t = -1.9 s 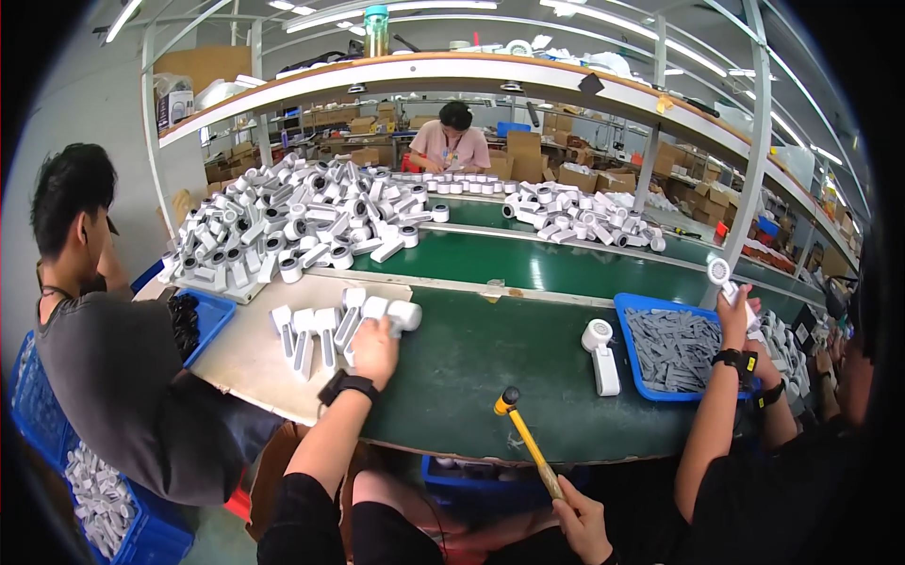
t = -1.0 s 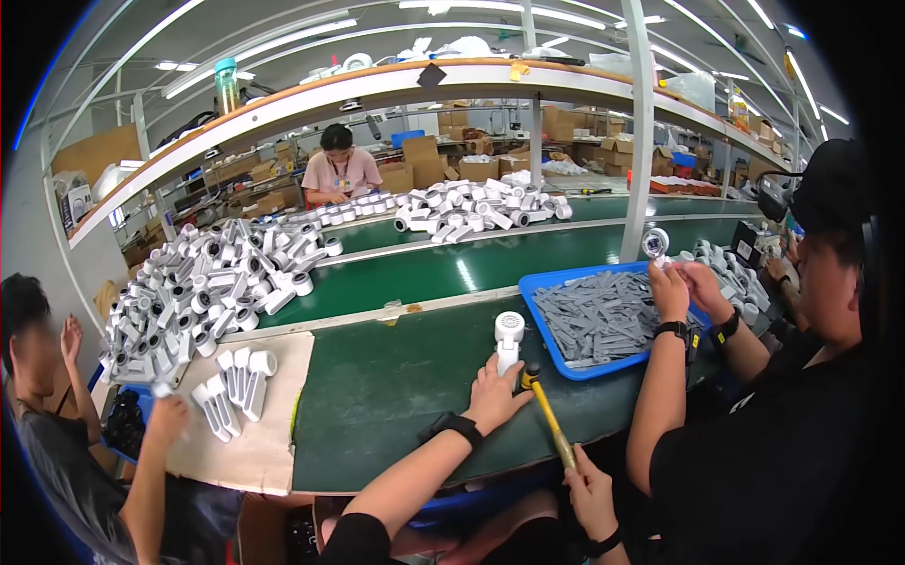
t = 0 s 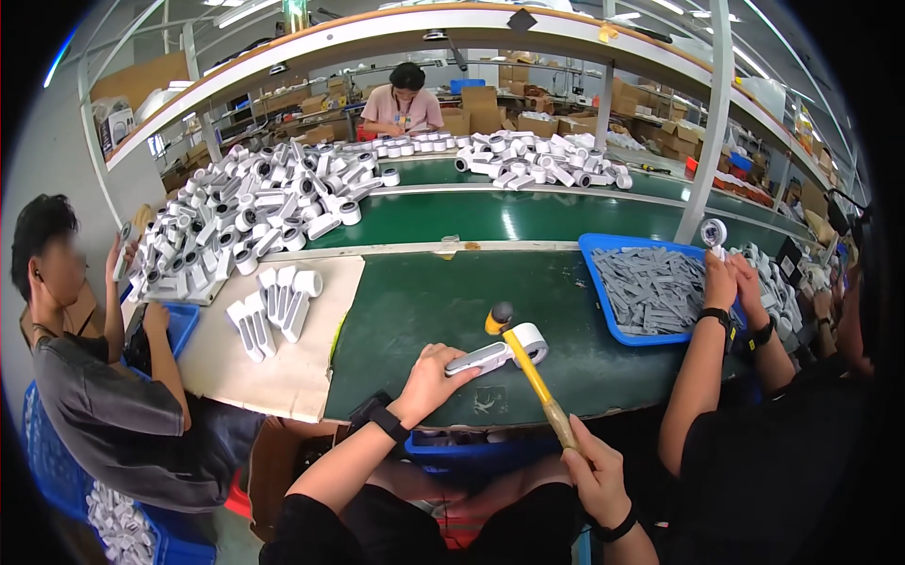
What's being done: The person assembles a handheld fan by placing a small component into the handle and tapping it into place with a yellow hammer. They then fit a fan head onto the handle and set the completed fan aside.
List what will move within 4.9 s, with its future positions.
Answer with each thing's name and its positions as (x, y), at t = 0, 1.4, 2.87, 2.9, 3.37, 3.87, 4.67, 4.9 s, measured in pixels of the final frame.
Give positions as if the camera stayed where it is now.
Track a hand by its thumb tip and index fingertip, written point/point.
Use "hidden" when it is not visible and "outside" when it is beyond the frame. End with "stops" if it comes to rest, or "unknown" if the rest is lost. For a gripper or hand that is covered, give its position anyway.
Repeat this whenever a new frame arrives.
yellow hammer: (534, 379) (530, 370) (494, 394) (499, 392) (500, 399) (527, 386) stops
white handheld fan: (499, 353) (497, 355) (491, 356) (493, 357) (494, 355) (490, 358) (465, 353) (460, 356)
gray plastic strip: (478, 359) (484, 360) (488, 358) (483, 362) (490, 356) (477, 362) (454, 357) (449, 365)
left hand: (474, 373)/(466, 360) (483, 372)/(472, 361) (466, 385)/(455, 373) (467, 385)/(456, 374) (466, 385)/(456, 373) (467, 385)/(454, 372) (437, 358)/(447, 380) (441, 381)/(421, 358)
right hand: (568, 455)/(572, 417) (569, 447)/(573, 409) (550, 459)/(548, 423) (551, 459)/(550, 423) (550, 462)/(545, 430) (567, 455)/(568, 423) (569, 465)/(571, 434) (568, 462)/(570, 431)

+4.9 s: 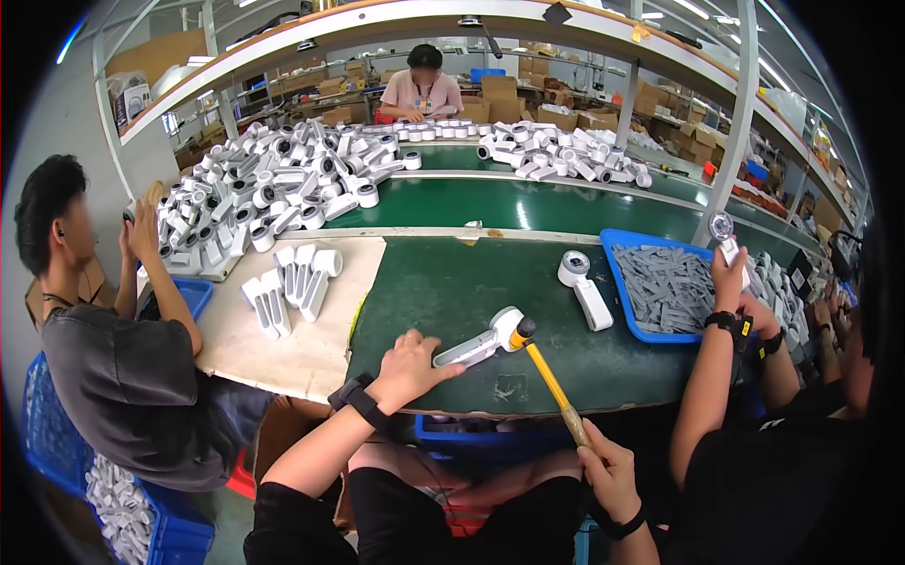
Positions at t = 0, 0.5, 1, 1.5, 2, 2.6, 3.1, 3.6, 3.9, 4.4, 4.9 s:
yellow hammer: (550, 379) (546, 375) (539, 369) (527, 373) (526, 370) (536, 362) (535, 369) (545, 378) (520, 375) (527, 371) (514, 372)
left hand: (458, 367)/(439, 342) (475, 336)/(479, 332) (478, 335)/(480, 331) (479, 333)/(479, 334) (476, 338)/(475, 332) (480, 355)/(477, 340) (481, 356)/(478, 336) (481, 355)/(480, 332) (482, 355)/(481, 332) (474, 359)/(466, 343) (474, 357)/(464, 345)
right hand: (581, 453)/(584, 423) (577, 449)/(581, 417) (562, 439)/(569, 404) (550, 443)/(555, 411) (558, 434)/(562, 402) (564, 433)/(568, 399) (563, 441)/(567, 410) (564, 451)/(573, 420) (551, 443)/(559, 409) (558, 436)/(561, 404) (555, 443)/(558, 410)

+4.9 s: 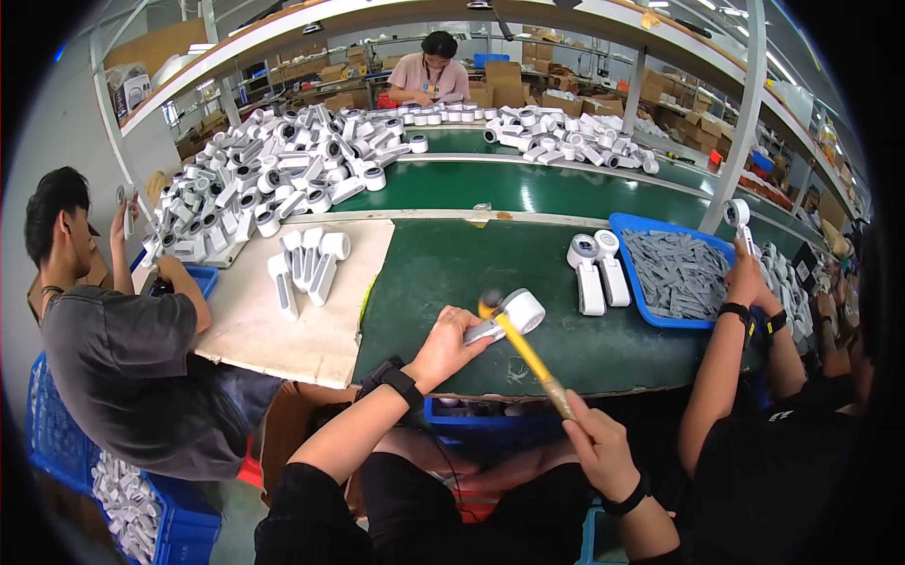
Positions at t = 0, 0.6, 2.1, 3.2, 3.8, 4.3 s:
yellow hammer: (527, 355) (579, 350) (569, 395) (617, 390) (644, 406) (612, 407)
left hand: (485, 340)/(476, 328) (484, 336)/(479, 320) (467, 332)/(469, 323) (611, 304)/(611, 298) (640, 283)/(647, 281) (585, 269)/(588, 259)
right hand: (568, 427)/(572, 393) (594, 423)/(601, 391) (580, 459)/(588, 431) (603, 463)/(618, 433) (642, 451)/(662, 424) (603, 481)/(619, 453)

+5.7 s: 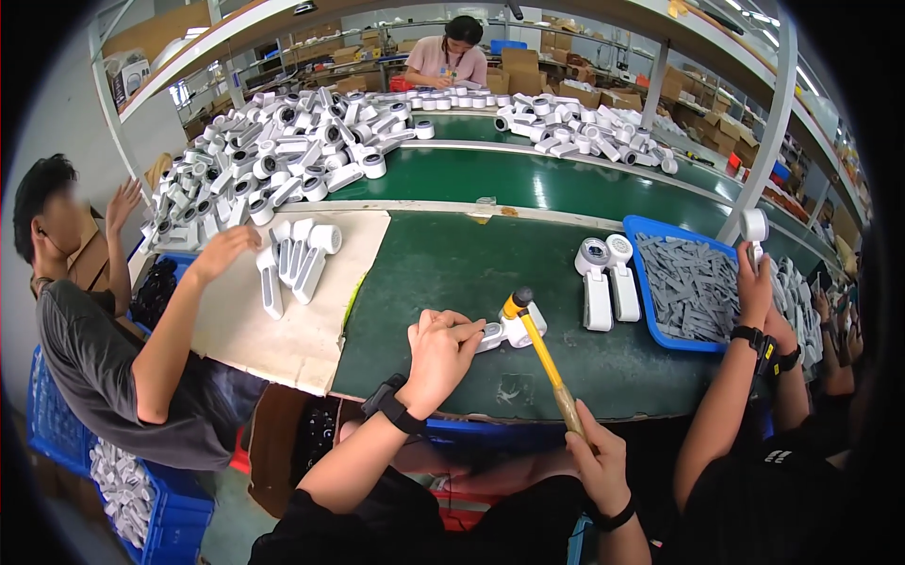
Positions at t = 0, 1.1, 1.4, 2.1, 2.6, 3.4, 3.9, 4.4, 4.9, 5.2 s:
yellow hammer: (546, 360) (545, 351) (514, 373) (523, 365) (502, 366) (508, 375) (542, 365) (550, 358) (492, 372) (493, 374)
gray plastic strip: (488, 332) (474, 338) (470, 340) (469, 338) (463, 341) (460, 341) (468, 336) (470, 337) (474, 334) (477, 331)
left hand: (475, 337)/(481, 324) (475, 338)/(463, 321) (471, 351)/(462, 337) (474, 350)/(467, 336) (458, 358)/(451, 341) (458, 358)/(451, 338) (457, 358)/(452, 340) (457, 359)/(450, 339) stops
right hand: (569, 442)/(578, 408) (578, 440)/(581, 398) (556, 452)/(558, 415) (556, 452)/(560, 415) (550, 450)/(552, 411) (551, 456)/(554, 421) (569, 448)/(575, 413) (562, 449)/(572, 414) (527, 460)/(532, 425) (526, 455)/(530, 420)

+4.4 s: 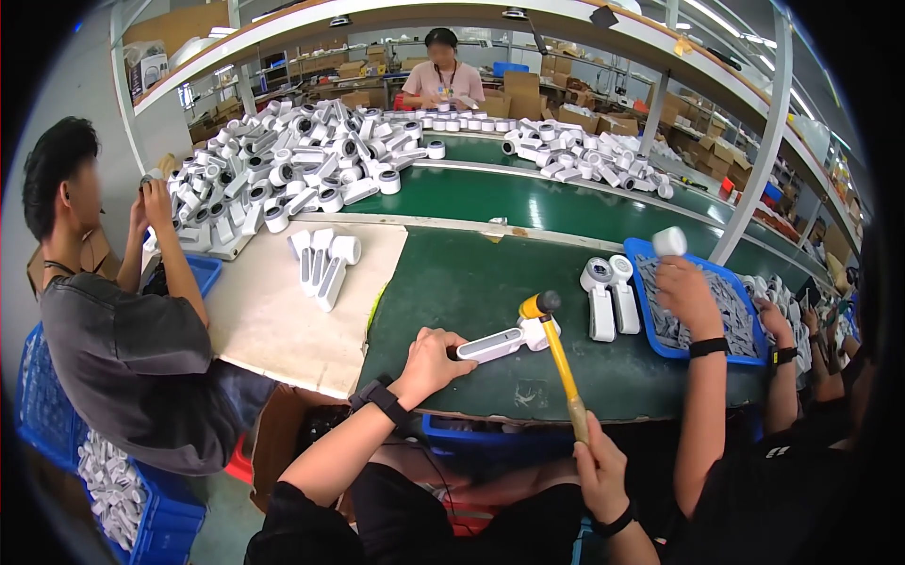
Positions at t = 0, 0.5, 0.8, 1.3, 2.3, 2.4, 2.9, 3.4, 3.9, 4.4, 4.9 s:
yellow hammer: (561, 363) (510, 375) (511, 377) (507, 375) (626, 387) (640, 385) (640, 427) (576, 407) (578, 409) (550, 383) (562, 375)
white handheld fan: (509, 340) (512, 337) (513, 335) (512, 335) (503, 328) (485, 319) (327, 294) (327, 306) stops
white handheld fan: (669, 250) (669, 250) (669, 250) (669, 250) (669, 250) (669, 250) (669, 250) (553, 378) (510, 353) stops
gray plastic strip: (488, 345) (491, 342) (493, 339) (491, 339) hidden hidden hidden (313, 319) stops
left hand: (471, 367)/(464, 348) (472, 364)/(462, 344) (471, 364)/(462, 343) (470, 362)/(458, 343) (492, 335)/(493, 320) (471, 325)/(475, 315) (336, 318)/(331, 283) (554, 438)/(565, 384) (478, 388)/(475, 364) (484, 375)/(473, 364) (487, 375)/(476, 363)
right hand: (573, 446)/(582, 413) (542, 456)/(547, 423) (541, 452)/(545, 419) (551, 446)/(549, 414) (623, 466)/(637, 434) (635, 463)/(649, 434) (636, 494)/(649, 468) (585, 479)/(595, 449) (589, 483)/(599, 453) (576, 466)/(585, 429) (591, 460)/(599, 425)

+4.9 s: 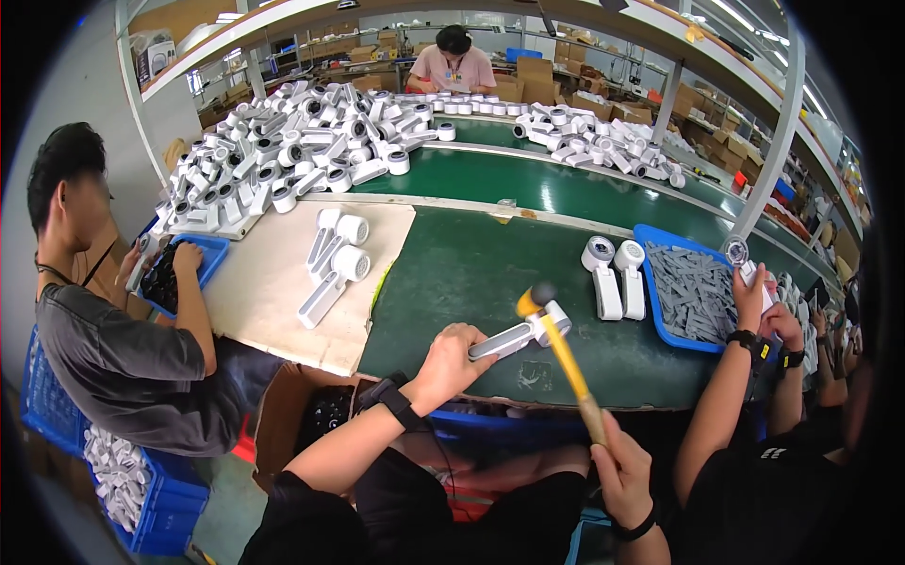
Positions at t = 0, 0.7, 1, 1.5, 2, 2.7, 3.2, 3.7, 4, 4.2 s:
yellow hammer: (567, 360) (540, 371) (519, 380) (518, 383) (565, 367) (577, 377) (514, 377) (496, 378) (494, 383) (537, 362)
white handheld fan: (520, 335) (518, 338) (517, 338) (519, 336) (517, 338) (502, 335) (486, 337) stops
left hand: (493, 358)/(482, 346) (488, 364)/(481, 348) (484, 364)/(472, 351) (485, 365)/(476, 352) (485, 367)/(477, 353) (457, 333)/(479, 335) (463, 358)/(456, 344) stops
right hand: (593, 449)/(603, 413) (582, 449)/(584, 414) (572, 457)/(570, 419) (564, 456)/(565, 422) (597, 446)/(602, 413) (598, 463)/(606, 426) (557, 453)/(557, 418) (542, 457)/(543, 423) (540, 459)/(540, 425) (567, 446)/(573, 411)

